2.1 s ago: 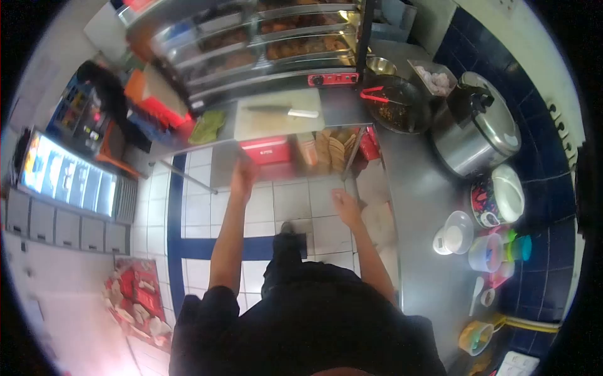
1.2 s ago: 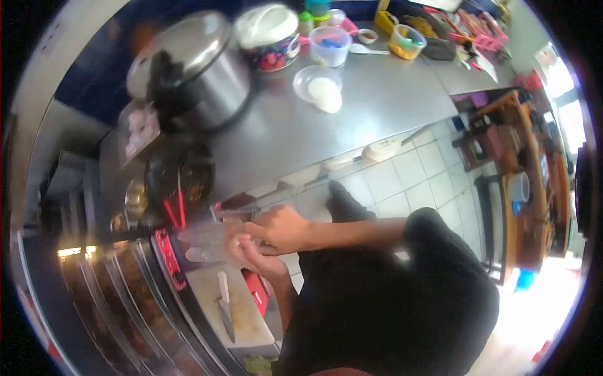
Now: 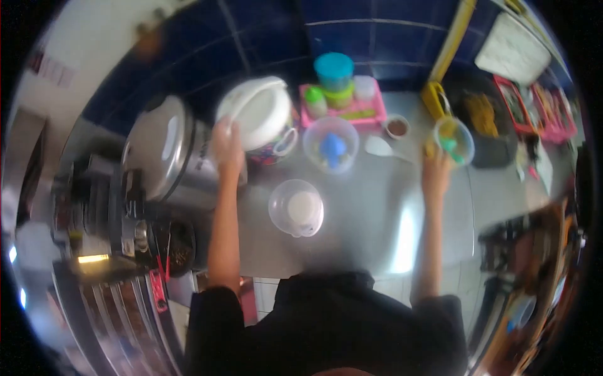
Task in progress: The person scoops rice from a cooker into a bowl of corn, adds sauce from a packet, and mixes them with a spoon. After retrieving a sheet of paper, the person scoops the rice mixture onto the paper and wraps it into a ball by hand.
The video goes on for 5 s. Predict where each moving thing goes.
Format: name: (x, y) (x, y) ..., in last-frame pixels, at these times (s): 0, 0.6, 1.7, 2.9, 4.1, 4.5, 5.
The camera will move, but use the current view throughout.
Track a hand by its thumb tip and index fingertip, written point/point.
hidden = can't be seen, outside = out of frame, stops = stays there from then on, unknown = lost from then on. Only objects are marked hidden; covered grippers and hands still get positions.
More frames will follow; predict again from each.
clear plastic bowl of corn with green spoon: (450, 143) (394, 221) (213, 253) stops
small floral rice cooker with white lid: (259, 119) (262, 118) (256, 124) (248, 133) (261, 144) stops
clear plastic bowl with white base: (297, 208) (297, 208) (270, 191) (365, 201) stops
left hand: (233, 121)/(227, 114) (223, 105)/(219, 101) (220, 100)/(220, 95) (316, 191)/(314, 193) (232, 117)/(231, 115) (234, 130)/(229, 137) (227, 33)/(236, 55)
right hand: (428, 159)/(435, 144) (387, 248)/(387, 241) (283, 212)/(278, 200) (372, 186)/(380, 173) (388, 224)/(396, 216) (386, 217)/(391, 206) (398, 226)/(402, 219)

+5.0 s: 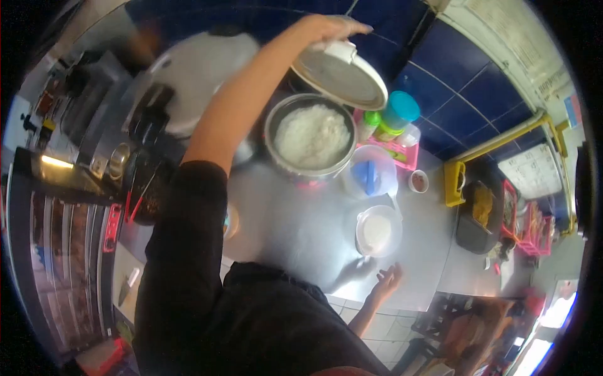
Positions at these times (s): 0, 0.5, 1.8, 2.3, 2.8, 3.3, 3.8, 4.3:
blue plastic rice scoop: (366, 175) (366, 175) (366, 175) (366, 175) (371, 173) (372, 173) (364, 172) (393, 142)
left hand: (374, 29)/(355, 48) (357, 19)/(345, 19) (199, 200)/(195, 194) (216, 179)/(210, 172) (232, 178)/(226, 168) (240, 183)/(237, 176) (249, 184)/(245, 172) (289, 182)/(269, 161)
right hand: (393, 265)/(397, 260) (322, 230)/(326, 218) (344, 163)/(356, 155) (379, 185)/(388, 171) (402, 182)/(408, 179) (408, 165)/(411, 164) (380, 179)/(384, 177) (406, 163)/(411, 139)

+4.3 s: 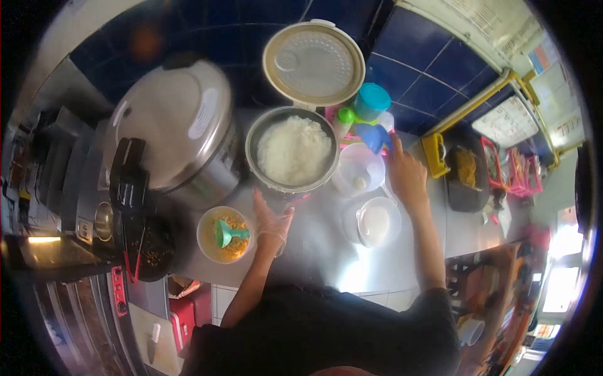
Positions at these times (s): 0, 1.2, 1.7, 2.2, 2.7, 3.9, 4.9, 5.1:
blue plastic rice scoop: (375, 137) (387, 159) (396, 164) (304, 135) (303, 146) (235, 212) (290, 126) (294, 129)
left hand: (284, 203)/(258, 187) (369, 146)/(369, 146) (360, 174)/(362, 156) (301, 198)/(256, 183) (304, 194)/(255, 178) (178, 261)/(171, 247) (286, 201)/(245, 174) (291, 193)/(248, 165)
right hand: (394, 158)/(394, 134) (402, 182)/(413, 164) (404, 187)/(405, 176) (323, 141)/(314, 117) (311, 142)/(310, 141) (237, 221)/(227, 199) (305, 128)/(293, 112) (302, 126)/(299, 119)

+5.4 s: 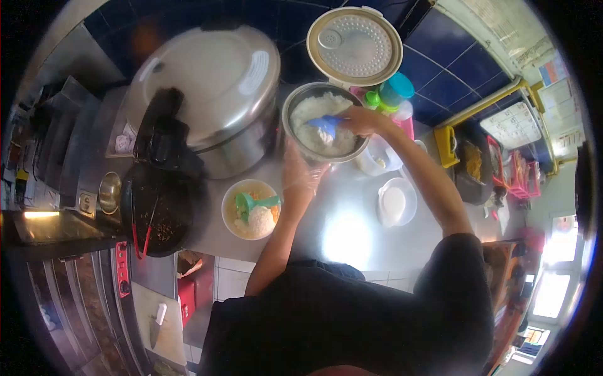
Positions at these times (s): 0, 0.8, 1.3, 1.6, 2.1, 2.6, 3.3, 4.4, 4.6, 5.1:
blue plastic rice scoop: (325, 126) (316, 106) (245, 199) (323, 116) (384, 149) (382, 151) (382, 151) hidden hidden hidden
left hand: (331, 162)/(289, 131) (275, 127)/(271, 115) (219, 225)/(213, 211) (248, 216)/(242, 206) (247, 200)/(244, 190) (335, 202)/(331, 185) (462, 297)/(453, 301) (498, 217)/(497, 217) (495, 220)/(491, 221) (505, 215)/(500, 213)
right hand: (340, 124)/(334, 118) (342, 110)/(335, 108) (267, 205)/(258, 186) (347, 134)/(349, 110) (400, 150)/(411, 142) (393, 250)/(398, 243) (432, 331)/(432, 329) (500, 217)/(499, 214) (514, 204)/(515, 201) (518, 178)/(520, 175)

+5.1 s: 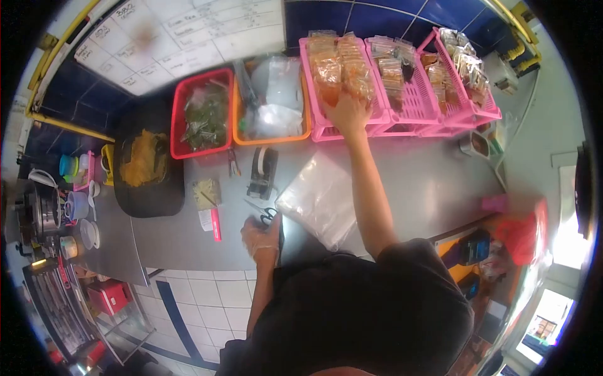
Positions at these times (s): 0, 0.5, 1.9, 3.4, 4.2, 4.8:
black-handled scissors: (264, 212) (267, 214) (251, 228) hidden (259, 251) (257, 251)
orange sauce packet: hidden (359, 87) (244, 243) (211, 221) (217, 221) (224, 225)
left hand: (278, 218)/(251, 217) (274, 216)/(250, 210) (237, 233)/(238, 230) (219, 224)/(214, 208) (229, 226)/(221, 209) (235, 231)/(223, 211)
right hand: (323, 98)/(347, 84) (348, 87)/(353, 83) (258, 236)/(261, 232) (268, 223)/(264, 212) (250, 256)/(253, 240) (243, 251)/(253, 237)

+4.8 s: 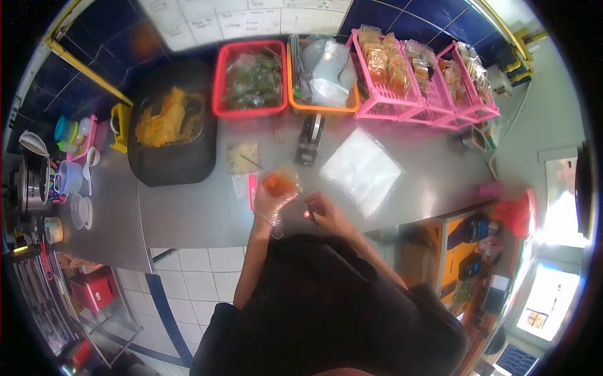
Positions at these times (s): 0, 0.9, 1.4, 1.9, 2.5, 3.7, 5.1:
black-handled scissors: (311, 213) (307, 208) (313, 209) (362, 213) hidden (396, 179) hidden
orange sauce packet: (279, 183) (284, 187) (294, 191) (347, 200) (417, 226) (298, 230) (101, 323)
left hand: (294, 189)/(278, 169) (300, 197)/(286, 171) (308, 202)/(298, 177) (361, 209)/(353, 194) (421, 237)/(420, 220) (277, 233)/(289, 218) (99, 330)/(99, 321)
right hand: (303, 210)/(308, 198) (301, 205)/(308, 186) (308, 202)/(316, 177) (363, 209)/(369, 185) (431, 241)/(440, 231) (396, 193)/(406, 183) (76, 281)/(76, 279)

